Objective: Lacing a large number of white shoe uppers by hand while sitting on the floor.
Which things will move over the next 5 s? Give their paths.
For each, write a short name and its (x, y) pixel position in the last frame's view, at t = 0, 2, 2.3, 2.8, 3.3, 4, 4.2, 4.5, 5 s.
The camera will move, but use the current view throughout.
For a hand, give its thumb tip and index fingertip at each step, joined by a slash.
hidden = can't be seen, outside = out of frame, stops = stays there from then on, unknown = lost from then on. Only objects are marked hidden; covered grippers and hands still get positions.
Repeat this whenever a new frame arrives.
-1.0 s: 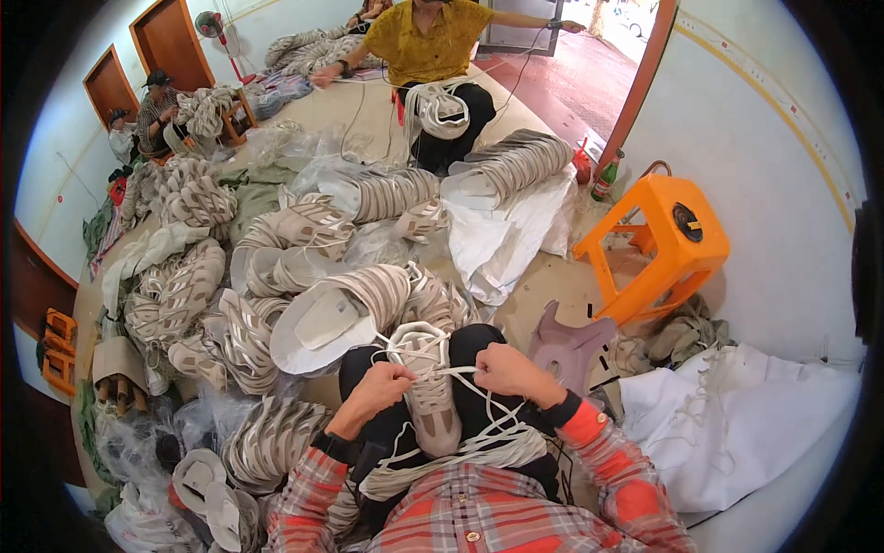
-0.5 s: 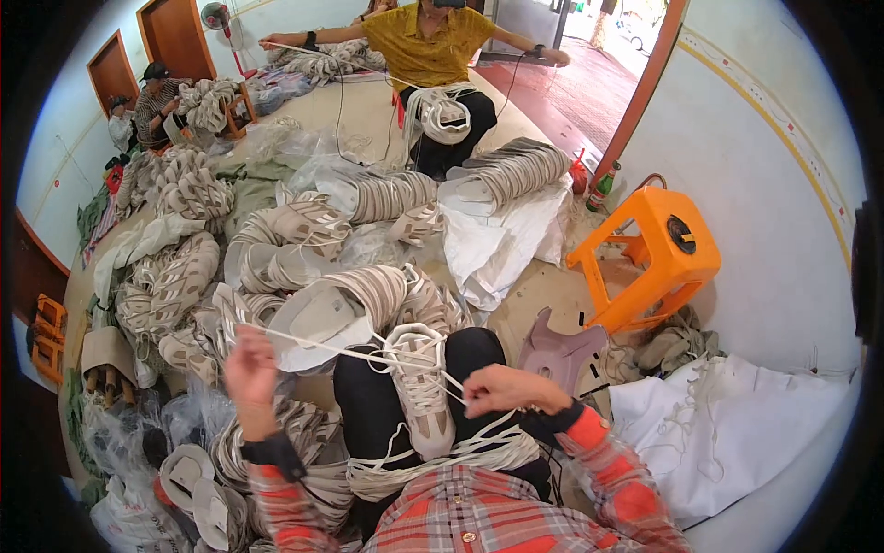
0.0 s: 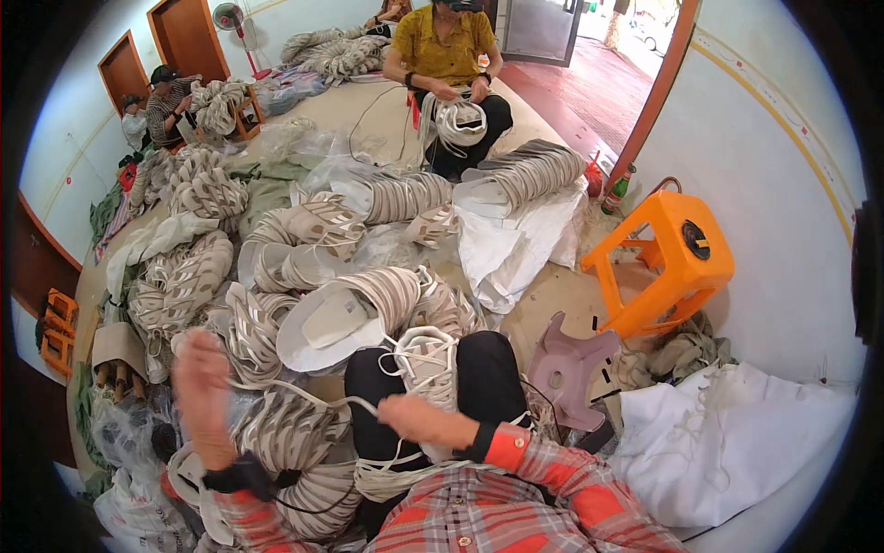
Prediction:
white shoelace: (356, 402) (411, 382) (407, 376) (455, 352) (503, 357) (440, 377) (439, 365) (438, 361) (433, 365)
left hand: (205, 353)/(210, 341) (400, 387)/(399, 396) (342, 390)/(340, 368) (404, 393)/(410, 384) (462, 376)/(466, 365) (434, 371)/(431, 364) (432, 375)/(429, 369) (442, 363)/(443, 359) (419, 355)/(415, 350)
right hand: (392, 422)/(391, 416) (423, 364)/(425, 360) (464, 317)/(465, 318) (597, 272)/(592, 273) (659, 289)/(650, 293) (470, 366)/(472, 365) (465, 371)/(464, 364) (460, 367)/(459, 358) (445, 382)/(452, 374)

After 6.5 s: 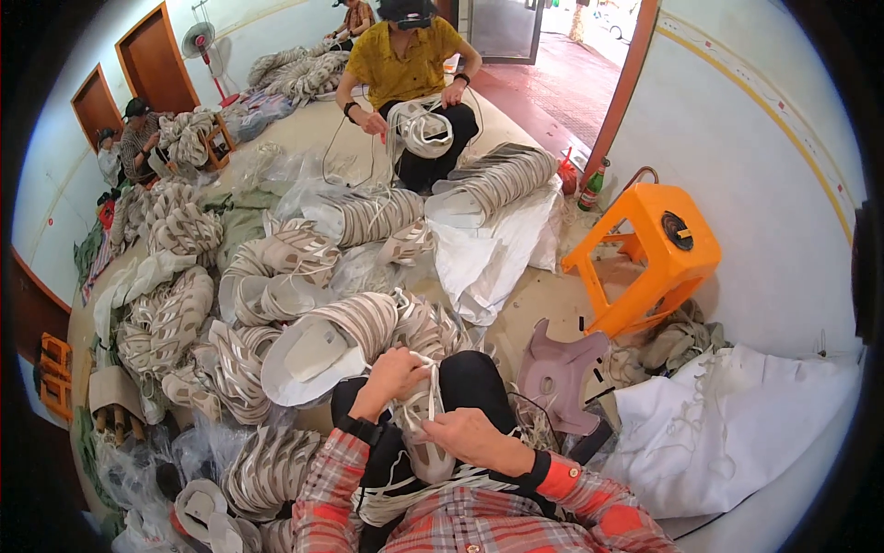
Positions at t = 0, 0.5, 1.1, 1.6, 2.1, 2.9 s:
white and beige shoe upper: (421, 412) (423, 430) (436, 415) (413, 414) (324, 387) (317, 357)
white shoelace: (431, 391) (421, 404) (433, 405) (386, 403) (310, 376) hidden
white and beige shoe upper: hidden hidden hidden hidden (424, 386) (427, 419)
left hand: (424, 372)/(417, 369) (405, 385)/(408, 382) (295, 393)/(264, 385) (295, 385)/(290, 375) (286, 401)/(307, 388) (267, 382)/(249, 374)
right hand: (439, 440)/(425, 430) (416, 383)/(411, 376) (414, 365)/(431, 364) (425, 367)/(416, 363) (321, 366)/(320, 361) (430, 365)/(426, 354)

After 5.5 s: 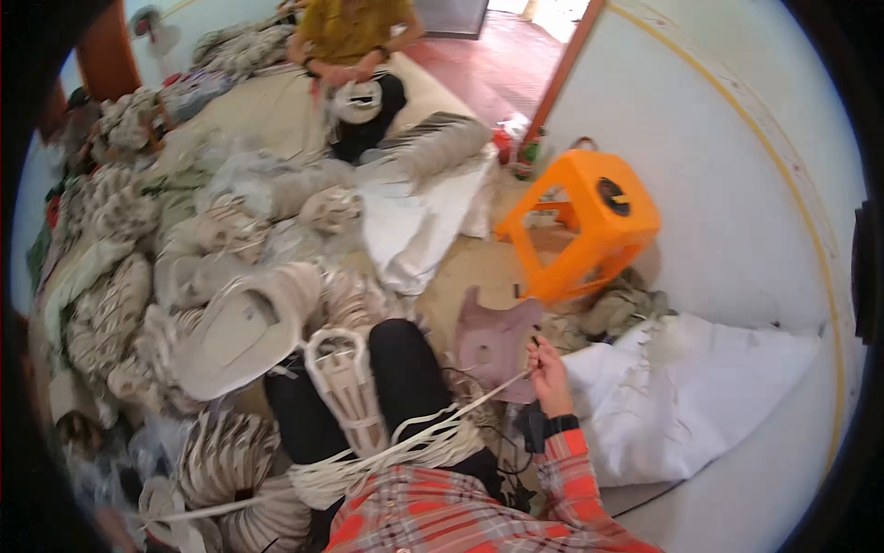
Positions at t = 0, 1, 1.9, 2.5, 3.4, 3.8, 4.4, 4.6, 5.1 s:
white and beige shoe upper: (347, 390) (368, 379) (364, 378) (362, 377) (352, 378) stops
white shoelace: (414, 437) (374, 418) (372, 417) (372, 421) (358, 419) (336, 423) (348, 420) (397, 406) (368, 411)
right hand: (545, 347)/(540, 338) (392, 418)/(392, 411) (386, 420)/(384, 413) (383, 410)/(381, 404) (440, 433)/(434, 419) (534, 392)/(532, 383) (551, 385)/(545, 372) (406, 441)/(400, 432) (430, 392)/(406, 370)

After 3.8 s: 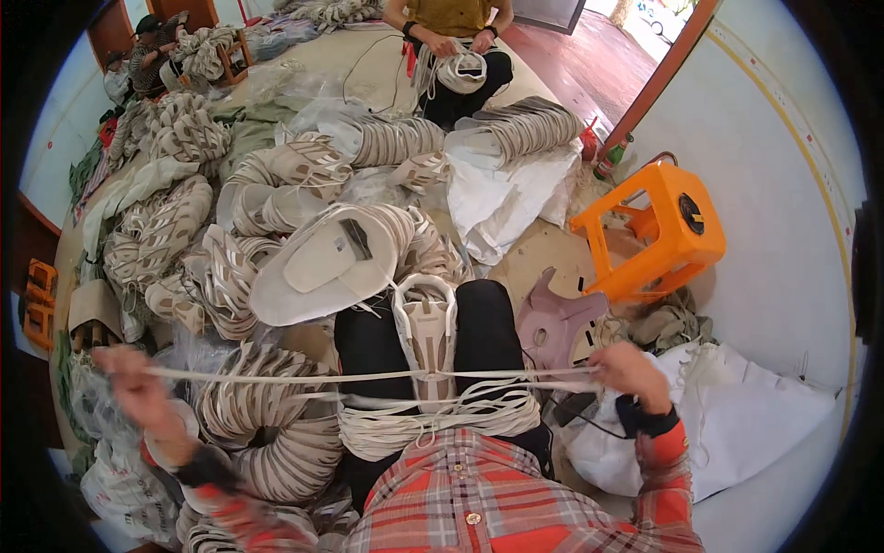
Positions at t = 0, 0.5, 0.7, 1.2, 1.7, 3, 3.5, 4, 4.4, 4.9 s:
white shoelace: (421, 373) (422, 373) (485, 363) (451, 365) (439, 372) (453, 359) (461, 364) (457, 363) (431, 375) (432, 385)
small mauve plastic stool: (557, 328) (557, 328) (557, 328) (557, 328) (557, 328) (575, 263) (563, 281) (572, 279) stops
left hand: (104, 371)/(98, 357) (168, 395)/(166, 386) (444, 344)/(457, 346) (398, 376)/(397, 381) (429, 375)/(430, 374) (424, 390)/(421, 405) (432, 401)/(431, 418) (437, 372)/(441, 375) (425, 390)/(431, 398) (420, 392)/(423, 384)
right hand: (596, 372)/(593, 364) (611, 368)/(607, 355) (485, 400)/(477, 391) (539, 348)/(514, 324) (437, 376)/(432, 368) (584, 329)/(586, 317) (569, 326)/(564, 323) (472, 378)/(453, 381) (433, 384)/(423, 382) (439, 378)/(434, 383)

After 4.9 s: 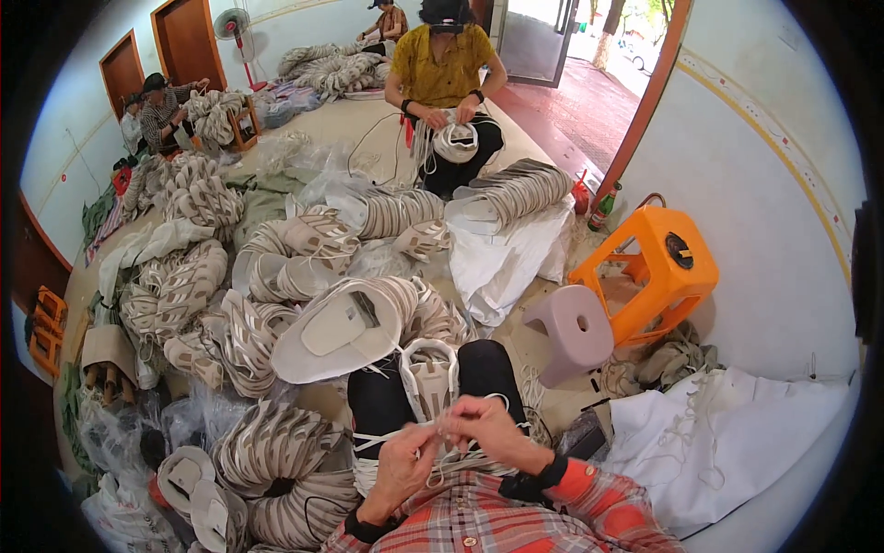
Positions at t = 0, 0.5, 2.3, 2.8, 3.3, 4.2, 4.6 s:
white and beige shoe upper: (430, 383) (434, 392) (433, 384) (438, 399) (438, 399) (436, 389) (433, 386)
white shoelace: (442, 429) (486, 396) (484, 378) (446, 437) (440, 422) (450, 421) (452, 430)
left hand: (432, 436)/(434, 429) (436, 452)/(439, 441) (447, 426)/(443, 421) (379, 423)/(391, 409) (375, 433)/(379, 439) (448, 419)/(454, 425) (442, 426)/(439, 422)
right hand: (447, 421)/(443, 426) (780, 223)/(732, 176) unknown

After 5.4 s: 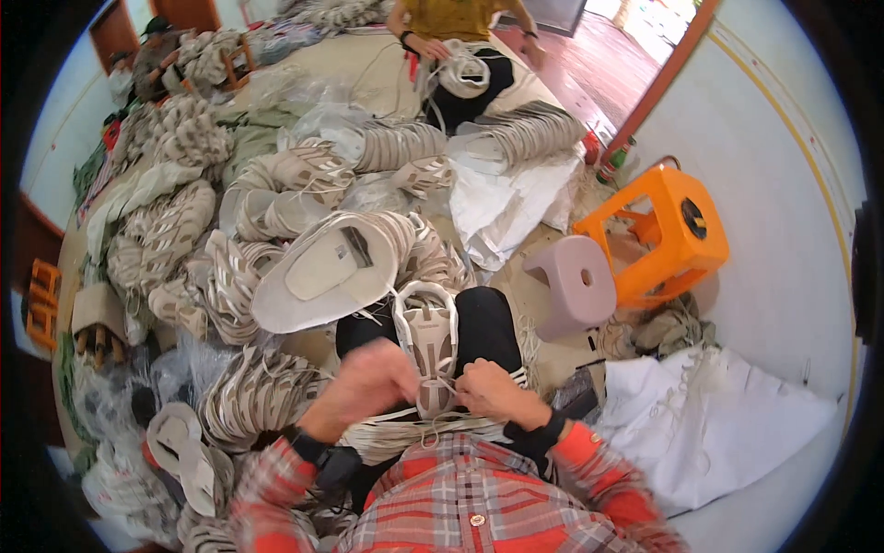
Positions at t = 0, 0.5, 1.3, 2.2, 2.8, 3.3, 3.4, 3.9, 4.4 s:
white shoelace: (438, 383) (448, 383) (397, 385) (399, 392) (441, 384) (428, 384) stops
left hand: (378, 363)/(389, 368) (428, 360)/(424, 350) (314, 342)/(307, 337) (234, 441)/(236, 447) (212, 404)/(216, 399) (413, 381)/(407, 384) (414, 384)/(406, 389) (416, 383)/(411, 388) (417, 383)/(414, 388)
right hand: (459, 394)/(468, 387) (469, 410)/(478, 402) (409, 330)/(415, 348) (507, 344)/(516, 352) (528, 413)/(526, 407) (430, 369)/(427, 367) (430, 374)/(427, 369) (428, 373)/(419, 372) (427, 372)/(428, 377)

